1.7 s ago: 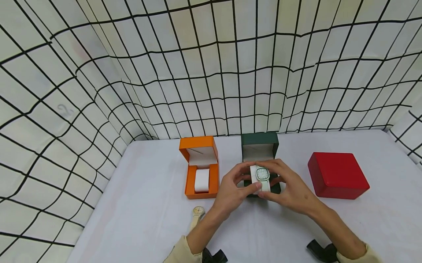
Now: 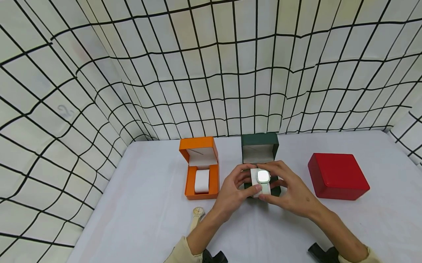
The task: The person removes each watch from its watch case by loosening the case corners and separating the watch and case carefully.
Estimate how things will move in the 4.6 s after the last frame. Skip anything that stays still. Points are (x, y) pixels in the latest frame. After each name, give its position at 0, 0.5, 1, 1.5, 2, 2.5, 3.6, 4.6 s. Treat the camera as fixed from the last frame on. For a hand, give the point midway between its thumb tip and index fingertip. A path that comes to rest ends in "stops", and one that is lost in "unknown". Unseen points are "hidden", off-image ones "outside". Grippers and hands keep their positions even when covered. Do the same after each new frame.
pale green wristwatch: (264, 180) (264, 180) (264, 181) (265, 182) (264, 183) (265, 183) (273, 179) (275, 182)
right hand: (250, 180) (250, 180) (251, 180) (251, 180) (251, 181) (252, 181) (261, 171) (264, 172)

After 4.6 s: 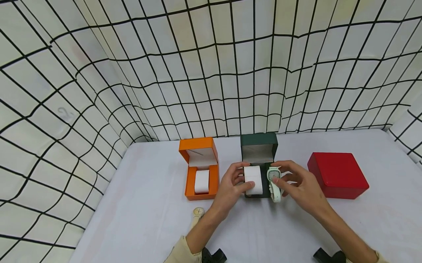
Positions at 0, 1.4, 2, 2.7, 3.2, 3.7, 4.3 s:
pale green wristwatch: (274, 182) (274, 191) (273, 198) (274, 203) (272, 208) (269, 213) (267, 219)
right hand: (263, 172) (263, 181) (262, 187) (263, 191) (261, 197) (259, 203) (256, 209)

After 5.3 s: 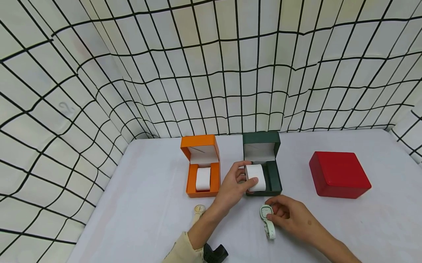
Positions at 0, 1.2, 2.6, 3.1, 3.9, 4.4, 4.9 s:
white watch cushion: (256, 178) (256, 178) (261, 173) stops
right hand: (257, 211) (263, 195) (259, 179) stops

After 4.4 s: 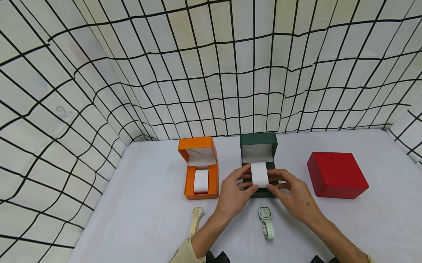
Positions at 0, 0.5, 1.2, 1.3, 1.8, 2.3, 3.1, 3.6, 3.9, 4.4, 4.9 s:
left hand: (247, 175) (247, 175) (247, 177) (247, 177) (247, 177) (247, 177) (247, 179) (247, 179) (247, 179) (252, 174) (262, 175)
right hand: (259, 179) (259, 180) (259, 180) (259, 180) (258, 179) (259, 179) (258, 181) (259, 181) (260, 182) (267, 181) (283, 175)

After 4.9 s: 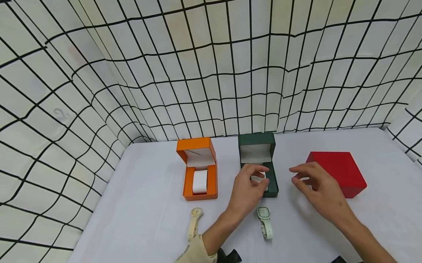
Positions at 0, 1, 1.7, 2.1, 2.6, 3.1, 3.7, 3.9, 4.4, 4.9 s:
left hand: (260, 175) (276, 180) (285, 183) (290, 185) (295, 188) (300, 190) (305, 190) (308, 191) (314, 191) (315, 192)
right hand: (282, 175) (314, 168) (326, 169) (329, 168) (329, 171) (327, 172) (329, 174) (329, 173) (333, 171) (333, 171)

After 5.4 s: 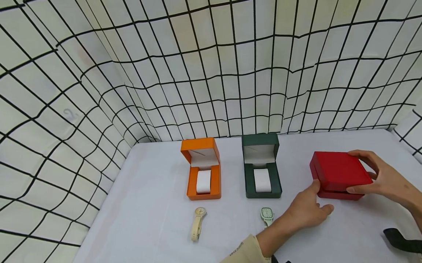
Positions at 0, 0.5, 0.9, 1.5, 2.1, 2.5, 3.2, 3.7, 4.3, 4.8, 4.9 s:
red watch box: (340, 175) (341, 174) (342, 174) (341, 173) (340, 173) (340, 173) (340, 172) (340, 170) (339, 166) stops
right hand: (337, 169) (337, 164) (338, 161) (337, 157) (337, 153) (337, 151) (336, 151) (336, 145) (341, 138) (342, 151) (342, 156)

